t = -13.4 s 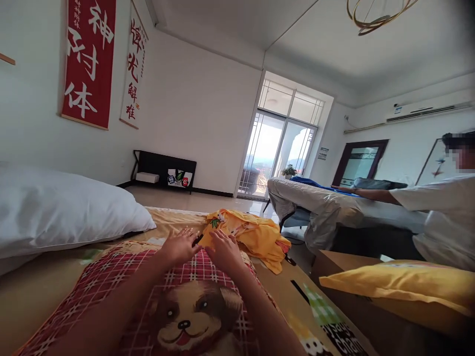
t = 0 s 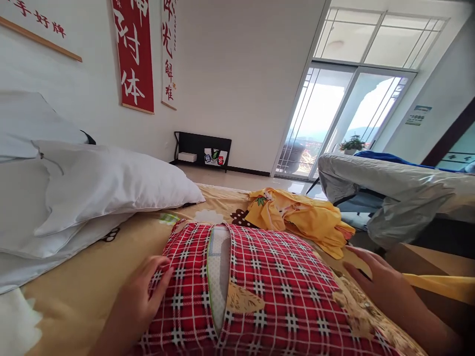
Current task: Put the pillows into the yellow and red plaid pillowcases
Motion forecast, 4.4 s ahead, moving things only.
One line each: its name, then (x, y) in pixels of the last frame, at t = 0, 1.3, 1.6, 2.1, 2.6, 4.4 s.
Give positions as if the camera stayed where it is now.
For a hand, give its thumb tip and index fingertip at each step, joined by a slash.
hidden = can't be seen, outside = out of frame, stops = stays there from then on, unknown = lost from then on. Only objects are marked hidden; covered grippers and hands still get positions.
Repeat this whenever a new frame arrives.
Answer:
red plaid pillow with puppy print: (260, 292) (254, 292) (261, 302) (266, 302) stops
left hand: (168, 272)/(168, 266) (220, 258)/(211, 268) (218, 258)/(210, 268) (209, 264)/(207, 264) unknown
right hand: (345, 252)/(346, 256) (220, 272)/(231, 282) (230, 270)/(226, 263) outside outside outside

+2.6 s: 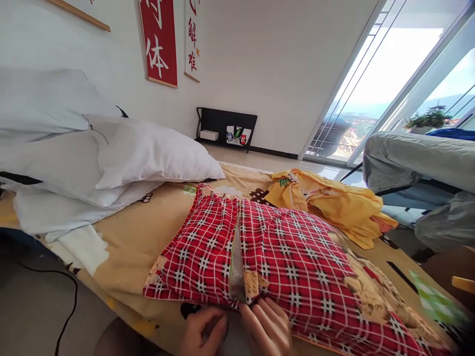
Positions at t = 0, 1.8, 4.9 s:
right hand: (250, 312)/(237, 307) (247, 311)/(237, 307) (247, 204)/(245, 207)

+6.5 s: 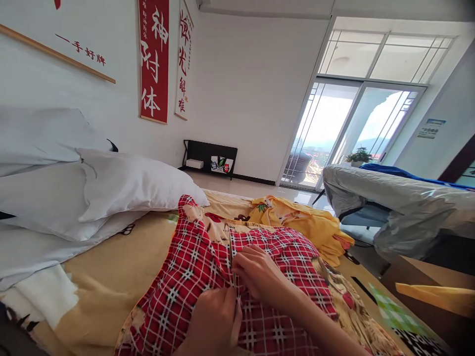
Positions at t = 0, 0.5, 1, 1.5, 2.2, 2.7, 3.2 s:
right hand: (235, 266)/(237, 275) (242, 264)/(238, 274) (243, 255)/(242, 263) (250, 246)/(244, 256) (251, 272)/(254, 276) (254, 261)/(251, 264) (253, 261)/(250, 261)

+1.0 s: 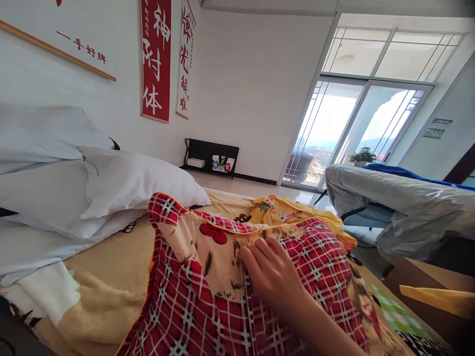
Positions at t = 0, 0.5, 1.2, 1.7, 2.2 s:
left hand: (244, 312)/(236, 310) (200, 226)/(203, 238) (207, 232)/(207, 247) (192, 224)/(197, 241) (207, 233)/(206, 252)
right hand: (246, 254)/(244, 263) (253, 245)/(246, 256) (254, 272)/(256, 276) (256, 260)/(254, 264) (255, 261)/(252, 260)

